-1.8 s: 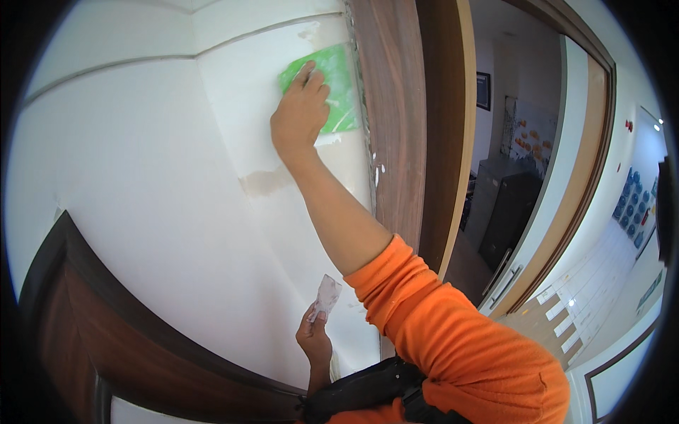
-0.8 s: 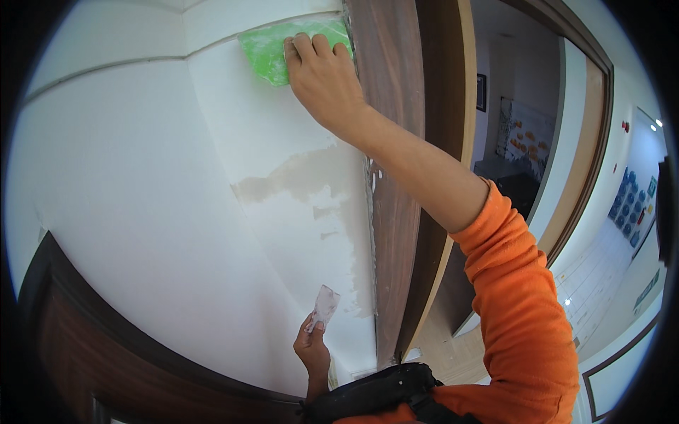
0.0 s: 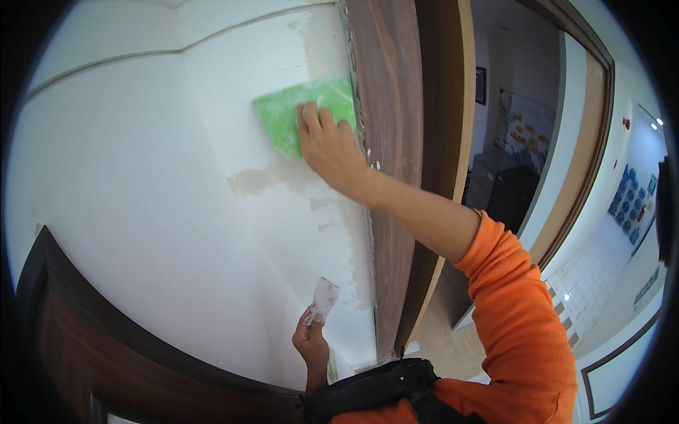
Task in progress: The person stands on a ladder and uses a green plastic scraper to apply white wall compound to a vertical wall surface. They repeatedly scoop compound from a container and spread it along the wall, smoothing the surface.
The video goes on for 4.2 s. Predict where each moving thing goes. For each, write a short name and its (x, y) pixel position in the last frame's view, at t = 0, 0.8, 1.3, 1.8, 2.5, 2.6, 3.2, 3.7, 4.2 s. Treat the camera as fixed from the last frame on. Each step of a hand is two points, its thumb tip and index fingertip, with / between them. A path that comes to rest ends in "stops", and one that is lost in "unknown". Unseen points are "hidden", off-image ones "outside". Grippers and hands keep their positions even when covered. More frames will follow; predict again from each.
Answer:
large green plastic scraper: (301, 113) (272, 36) hidden hidden hidden hidden hidden hidden hidden
right hand: (315, 131)/(307, 105) (286, 64)/(283, 49) outside outside outside outside outside outside outside

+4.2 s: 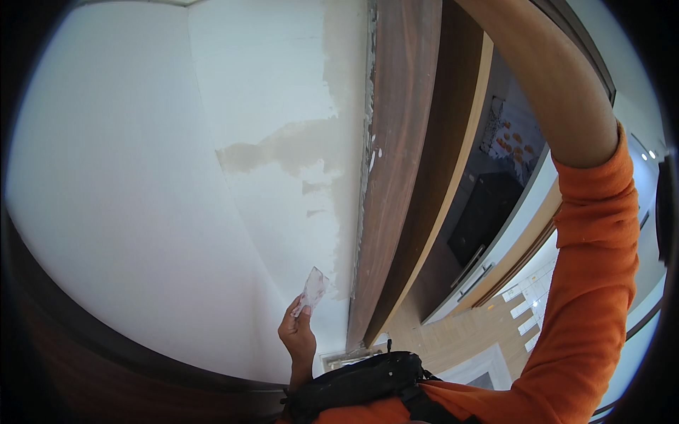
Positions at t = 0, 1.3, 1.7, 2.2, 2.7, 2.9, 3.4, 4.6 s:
large green plastic scraper: hidden hidden (295, 1) (310, 28) (308, 41) (301, 114) (308, 77) (329, 242)
right hand: outside outside (321, 23)/outside (325, 56)/(311, 32) (325, 66)/(321, 46) (316, 123)/(311, 101) (323, 101)/(321, 84) (343, 256)/(338, 238)

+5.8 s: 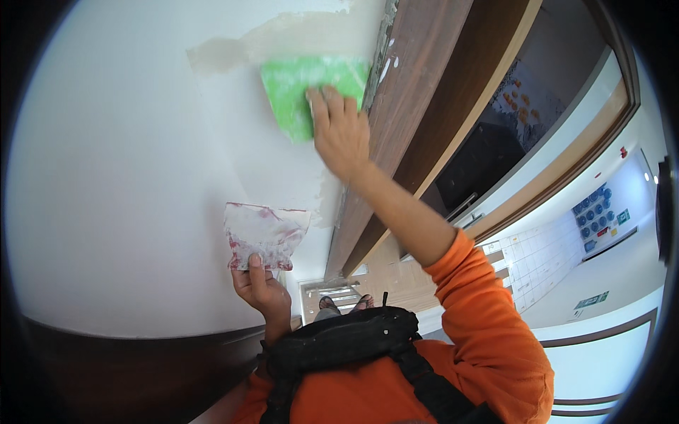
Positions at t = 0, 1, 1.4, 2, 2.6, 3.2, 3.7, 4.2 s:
large green plastic scraper: (312, 93) (317, 112) (321, 224) (354, 235) (327, 250) (337, 149) (347, 91) hidden
small red scraper coated in white compound: (263, 235) (257, 242) (257, 245) (306, 238) (276, 238) (268, 236) (291, 225) (296, 225)
left hand: (253, 258)/(245, 245) (249, 263)/(232, 246) (248, 264)/(235, 248) (282, 245)/(289, 232) (260, 247)/(259, 232) (258, 251)/(252, 236) (275, 237)/(273, 220) (280, 238)/(278, 221)
right hand: (323, 117)/(313, 91) (331, 131)/(317, 111) (334, 239)/(326, 221) (356, 246)/(354, 226) (322, 251)/(319, 252) (328, 145)/(322, 150) (371, 114)/(369, 100) unknown

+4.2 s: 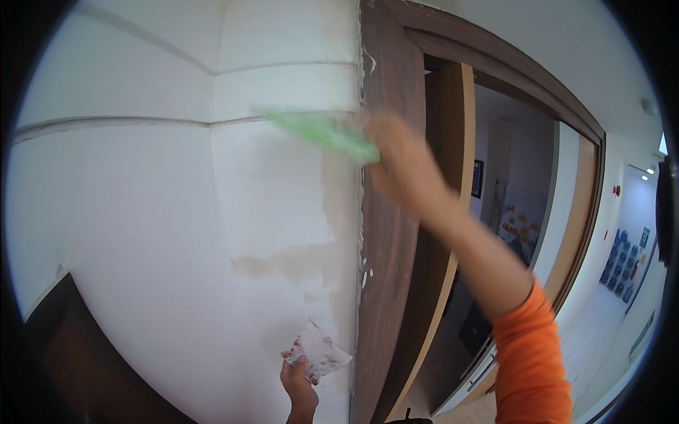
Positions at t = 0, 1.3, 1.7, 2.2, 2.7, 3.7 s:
large green plastic scraper: (324, 134) hidden hidden hidden (365, 86) hidden
small red scraper coated in white compound: (315, 352) (318, 351) (321, 350) (303, 359) (314, 357) (217, 403)
left hand: (303, 359)/(302, 349) (307, 359)/(302, 348) (308, 360)/(305, 349) (293, 369)/(288, 358) (306, 361)/(305, 352) (248, 403)/(274, 417)
right hand: (374, 155)/(357, 124) outside (363, 27)/(363, 22) (342, 60)/(344, 57) (361, 57)/(366, 50) unknown

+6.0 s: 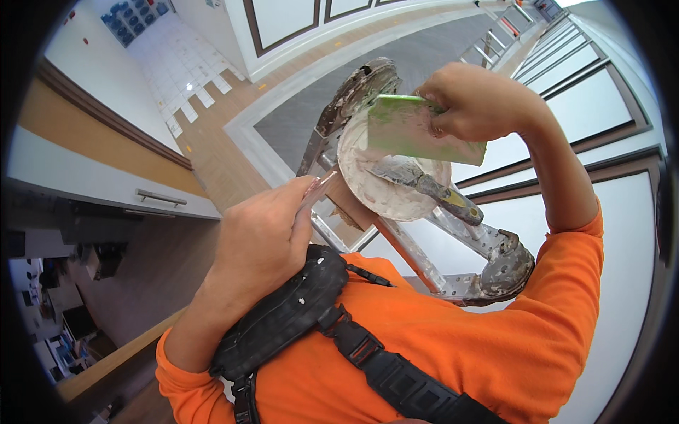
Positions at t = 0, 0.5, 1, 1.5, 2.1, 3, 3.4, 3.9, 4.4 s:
large green plastic scraper: (419, 130) (393, 164) (431, 167) (435, 178) (404, 157) (378, 67) (66, 238) (103, 363) outside
small red scraper coated in white compound: (314, 192) (329, 184) (322, 217) (351, 226) (349, 224) (204, 190) (100, 296) outside outside
left hand: (306, 210)/(309, 184) (315, 209)/(325, 185) (318, 242)/(338, 213) (335, 243)/(351, 217) (333, 244)/(358, 210) (186, 203)/(196, 187) (94, 329)/(89, 296) outside outside
right hand: (443, 128)/(437, 111) (412, 159)/(413, 146) (440, 155)/(436, 138) (433, 165)/(428, 160) (421, 157)/(408, 139) (426, 62)/(394, 40) (101, 200)/(56, 231) (95, 327)/(96, 368) (149, 417)/(139, 417)

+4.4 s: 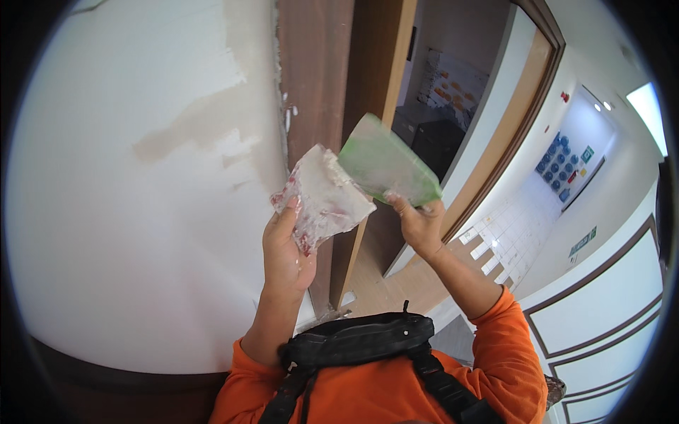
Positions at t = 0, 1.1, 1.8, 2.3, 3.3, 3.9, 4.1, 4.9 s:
large green plastic scraper: (386, 164) (410, 143) (385, 177) (370, 181) (354, 177) (328, 190) (369, 160) (290, 227)
small red scraper coated in white compound: (323, 198) (314, 204) (328, 203) (266, 192) (240, 182) (227, 191) (241, 181) (256, 183)
left hand: (292, 200)/(307, 185) (287, 206)/(299, 193) (295, 204)/(310, 191) (249, 198)/(254, 186) (232, 195)/(234, 183) (224, 208)/(217, 187) (218, 193)/(221, 174) (245, 190)/(256, 182)
right hand: (389, 197)/(390, 185) (412, 168)/(413, 149) (397, 158)/(382, 162) (385, 201)/(381, 185) (376, 193)/(370, 181) (349, 205)/(348, 186) (369, 187)/(371, 166) (334, 220)/(303, 218)

